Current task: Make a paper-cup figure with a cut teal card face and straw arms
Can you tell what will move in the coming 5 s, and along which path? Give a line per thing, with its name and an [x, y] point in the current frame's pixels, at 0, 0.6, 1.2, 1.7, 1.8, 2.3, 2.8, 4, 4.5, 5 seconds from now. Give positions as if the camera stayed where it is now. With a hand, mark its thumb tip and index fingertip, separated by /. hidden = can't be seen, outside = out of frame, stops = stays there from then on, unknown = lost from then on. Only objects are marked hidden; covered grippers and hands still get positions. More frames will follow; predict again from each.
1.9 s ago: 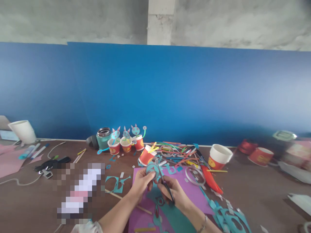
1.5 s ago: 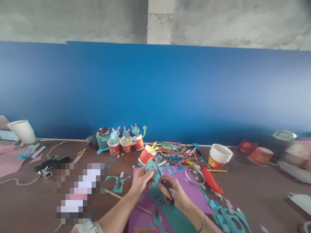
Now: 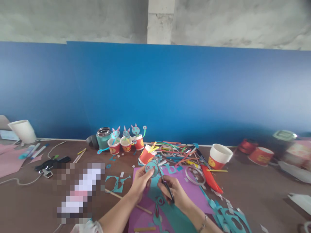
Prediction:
right hand: [155, 184]/[160, 189] [155, 186]/[159, 189] [155, 185]/[159, 190] [155, 184]/[158, 188] [155, 185]/[158, 188] [155, 185]/[158, 186] [157, 182]/[159, 170] [156, 183]/[158, 172] stops

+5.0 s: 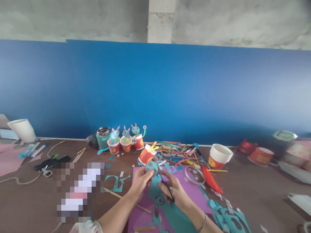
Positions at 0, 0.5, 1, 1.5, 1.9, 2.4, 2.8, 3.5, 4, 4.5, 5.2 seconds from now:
teal card face: [152, 168] [152, 168] [151, 168] [150, 167] [150, 167] [150, 168] [150, 169] [150, 169] [150, 169] [156, 175] [158, 175]
black-handled scissors: [165, 183] [166, 183] [165, 183] [164, 184] [165, 183] [164, 184] [164, 185] [164, 184] [164, 184] [172, 177] [174, 182]
left hand: [155, 169]/[152, 175] [155, 169]/[152, 176] [154, 168]/[152, 175] [153, 167]/[151, 174] [153, 167]/[151, 172] [153, 168]/[152, 170] [153, 170]/[153, 171] [153, 170]/[153, 171] [154, 170]/[153, 171] [158, 178]/[156, 178] [158, 212]/[160, 200]
right hand: [156, 183]/[157, 173] [157, 183]/[158, 173] [157, 183]/[156, 174] [156, 183]/[156, 175] [157, 182]/[157, 175] [156, 184]/[156, 174] [157, 184]/[157, 173] [156, 185]/[156, 174] [156, 185]/[156, 174] [169, 177]/[170, 175] [176, 186]/[174, 177]

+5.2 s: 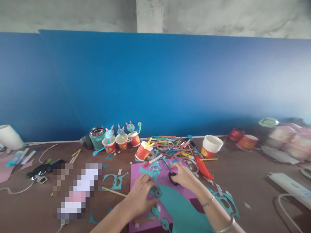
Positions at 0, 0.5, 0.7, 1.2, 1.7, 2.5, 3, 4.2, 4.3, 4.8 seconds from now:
teal card face: [155, 168] [155, 168] [155, 168] [155, 168] [155, 168] [155, 168] [155, 168] [151, 176] [151, 175] [152, 179]
red paper cup with yellow straw arms: [143, 151] [143, 151] [143, 151] [143, 151] [143, 151] [143, 151] [138, 152] [135, 161] stops
teal card ear with pink center: [157, 192] [158, 195] [147, 182] [146, 180] [150, 185] [158, 193] stops
teal card ear with pink center: [155, 202] [155, 202] [155, 202] [156, 202] [157, 188] [156, 200] stops
left hand: [157, 202]/[158, 191] [155, 195]/[156, 192] [148, 183]/[150, 185] [148, 180]/[150, 180] [149, 180]/[153, 180] [144, 161]/[136, 147] [141, 156]/[135, 151] [132, 167]/[126, 167] [133, 167]/[127, 169] [154, 190]/[153, 166]
right hand: [172, 177]/[170, 169] [165, 177]/[161, 178] [164, 195]/[157, 198] [159, 213]/[152, 209] [158, 187]/[155, 187] [160, 183]/[155, 185] [155, 183]/[152, 185] [152, 175]/[153, 181] [153, 172]/[152, 178] [151, 175]/[149, 164]

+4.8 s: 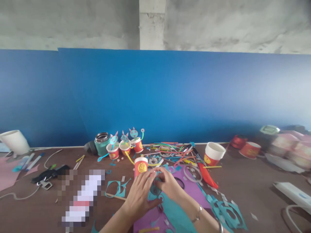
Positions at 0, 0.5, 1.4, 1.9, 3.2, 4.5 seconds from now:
teal card face: [155, 186] [141, 174] [154, 182] [151, 181] [143, 173] [135, 174]
thin white tape roll: [193, 173] [193, 172] [163, 166] [163, 169] [184, 168] [186, 173]
left hand: [158, 199]/[156, 173] [141, 177]/[143, 167] [156, 179]/[160, 166] [155, 176]/[157, 177] [148, 166]/[151, 169] [143, 174]/[137, 161]
right hand: [155, 183]/[152, 172] [188, 178]/[184, 171] [163, 174]/[162, 178] [161, 177]/[159, 182] [176, 168]/[173, 166] [152, 167]/[154, 171]

